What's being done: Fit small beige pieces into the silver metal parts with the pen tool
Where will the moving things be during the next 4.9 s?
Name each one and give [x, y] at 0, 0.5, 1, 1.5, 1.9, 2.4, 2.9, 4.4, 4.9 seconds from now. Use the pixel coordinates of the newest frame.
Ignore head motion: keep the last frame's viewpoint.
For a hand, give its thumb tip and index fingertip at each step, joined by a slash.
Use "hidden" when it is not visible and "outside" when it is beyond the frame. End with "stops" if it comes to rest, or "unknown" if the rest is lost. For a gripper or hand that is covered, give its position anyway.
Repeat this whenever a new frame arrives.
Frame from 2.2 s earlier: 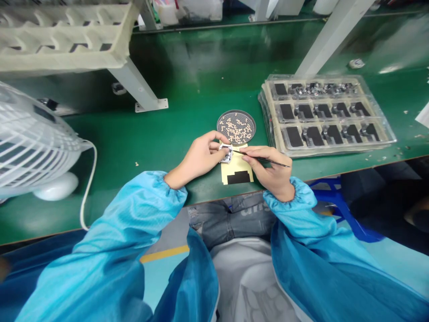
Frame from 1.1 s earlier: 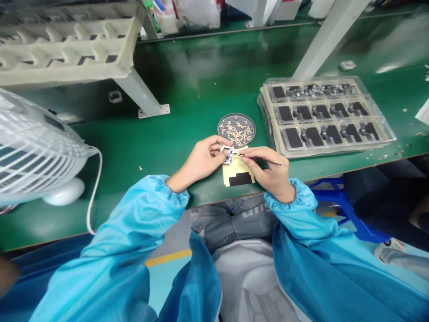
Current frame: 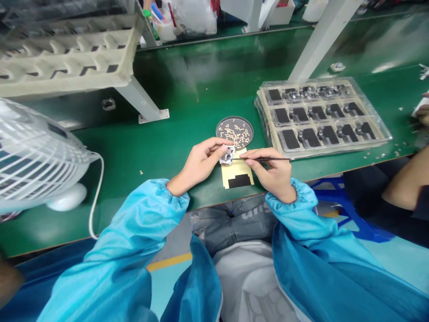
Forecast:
black tweezers (pen tool): [263, 158] [359, 115] [320, 81] [309, 103] [244, 143] [249, 143] [252, 137] [248, 144] [249, 142]
small silver-white housing: [228, 155] [216, 145] [219, 149] [220, 148] [220, 143] [224, 143] [228, 141] [228, 146] [228, 146]
small dark metallic insert: hidden hidden hidden [294, 98] [223, 144] [224, 146] [228, 143] stops
left hand: [231, 147]/[234, 143] [229, 149]/[220, 132] [228, 142]/[223, 142] [224, 137]/[221, 142] [212, 134]/[223, 134] [218, 143]/[224, 131] [229, 154]/[229, 131] [232, 153]/[231, 138] [231, 151]/[229, 145]
right hand: [248, 161]/[250, 157] [344, 111]/[315, 123] [309, 92]/[313, 89] [286, 109]/[298, 103] [225, 152]/[225, 147] [230, 151]/[230, 149] [233, 143]/[238, 151] [227, 152]/[232, 143] [228, 152]/[233, 146]

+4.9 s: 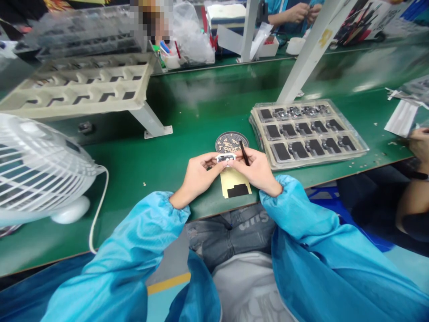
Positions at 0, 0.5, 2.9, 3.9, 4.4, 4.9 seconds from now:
black tweezers (pen tool): [245, 155] [245, 156] [257, 167] [249, 167] [255, 170] [253, 172]
small silver-white housing: [226, 158] [224, 159] [172, 113] stops
right hand: [226, 163]/[231, 158] [231, 158]/[230, 155] [245, 169]/[246, 167] [240, 171]/[243, 172] [244, 173]/[244, 172] [242, 176]/[240, 175]

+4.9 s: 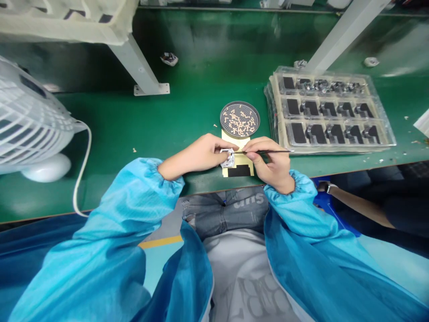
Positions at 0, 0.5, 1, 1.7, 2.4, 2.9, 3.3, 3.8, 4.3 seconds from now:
black tweezers (pen tool): [263, 151] [264, 154] [262, 151] [349, 124] [330, 60] [253, 140] [254, 135] [256, 131] [257, 130]
small silver-white housing: [227, 158] [228, 158] [227, 158] [239, 156] [224, 142] [230, 129] [230, 127] [234, 127] [236, 131]
left hand: [229, 156]/[238, 154] [227, 158]/[238, 154] [230, 156]/[240, 157] [240, 160]/[237, 150] [232, 131]/[235, 134] [224, 138]/[234, 121] [230, 141]/[237, 119] [233, 142]/[237, 121] [239, 144]/[237, 126]
right hand: [248, 155]/[247, 153] [250, 159]/[247, 157] [248, 156]/[247, 154] [332, 123]/[314, 127] [307, 76]/[316, 77] [231, 143]/[234, 151] [236, 134]/[240, 148] [240, 131]/[243, 149] [236, 135]/[243, 133]

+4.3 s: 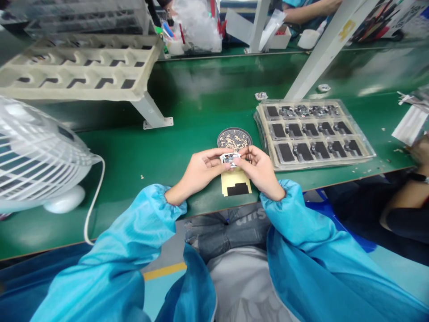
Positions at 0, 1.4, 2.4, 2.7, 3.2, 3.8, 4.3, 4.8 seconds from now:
black tweezers (pen tool): [249, 154] [247, 157] [235, 164] [238, 147] [268, 167] [260, 161] [253, 166] [257, 162]
small silver-white housing: [230, 159] [229, 160] [220, 162] [208, 145] [197, 126] [185, 105] stops
small silver-white housing: [261, 95] [261, 95] [261, 95] [261, 95] [261, 95] [243, 116] [226, 179] [223, 176]
left hand: [234, 167]/[233, 151] [232, 163]/[232, 156] [223, 164]/[228, 159] [209, 147]/[208, 139] [217, 104]/[213, 94] [229, 116]/[230, 110] [233, 171]/[235, 169] [228, 175]/[235, 170]
right hand: [231, 159]/[238, 156] [230, 164]/[236, 154] [228, 166]/[229, 163] [236, 149]/[234, 144] [264, 163]/[252, 176] [252, 165]/[251, 164] [244, 171]/[245, 170] [244, 166]/[247, 164]

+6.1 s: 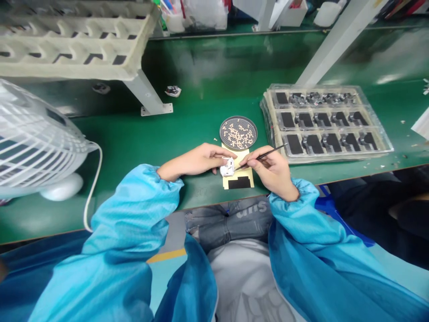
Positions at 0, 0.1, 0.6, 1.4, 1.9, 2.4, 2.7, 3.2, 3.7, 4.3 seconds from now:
black tweezers (pen tool): [260, 157] [263, 160] [320, 83] [261, 148] [263, 140] [250, 148] [249, 148] [250, 146] [250, 150] [254, 148]
small silver-white housing: [227, 167] [229, 167] [222, 153] [228, 169] [227, 150] [231, 143] [232, 145] stops
small dark metallic insert: hidden hidden hidden hidden [242, 139] [230, 147] stops
left hand: [232, 164]/[238, 159] [232, 165]/[237, 159] [233, 151]/[228, 146] [236, 154]/[235, 158] [228, 138]/[232, 144] [230, 151]/[234, 134] [233, 153]/[236, 135] [236, 155]/[236, 135] [231, 140]/[234, 136] [234, 152]/[228, 146]
right hand: [247, 162]/[250, 161] [249, 164]/[252, 163] [308, 93]/[314, 95] [246, 150]/[241, 141] [243, 145]/[247, 152] [234, 151]/[236, 156] [234, 151]/[238, 157] [235, 150]/[238, 156] [233, 155]/[237, 159] [236, 153]/[242, 157]

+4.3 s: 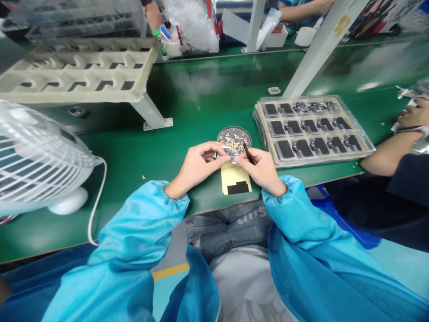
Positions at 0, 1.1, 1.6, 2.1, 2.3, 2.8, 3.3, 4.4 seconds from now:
black tweezers (pen tool): [249, 155] [247, 153] [248, 152] [248, 152] [249, 153] [251, 153] [240, 152] [263, 174]
left hand: [230, 159]/[225, 154] [232, 162]/[233, 146] [237, 162]/[235, 153] [236, 161]/[231, 160] [234, 160]/[231, 160] [230, 159]/[231, 158] [224, 156]/[224, 158] [246, 102]/[243, 92]
right hand: [232, 160]/[238, 163] [231, 158]/[238, 162] [230, 160]/[235, 155] [232, 157]/[235, 147] [235, 154]/[238, 153] [236, 154]/[237, 153] [232, 155]/[233, 156] [252, 180]/[250, 177]

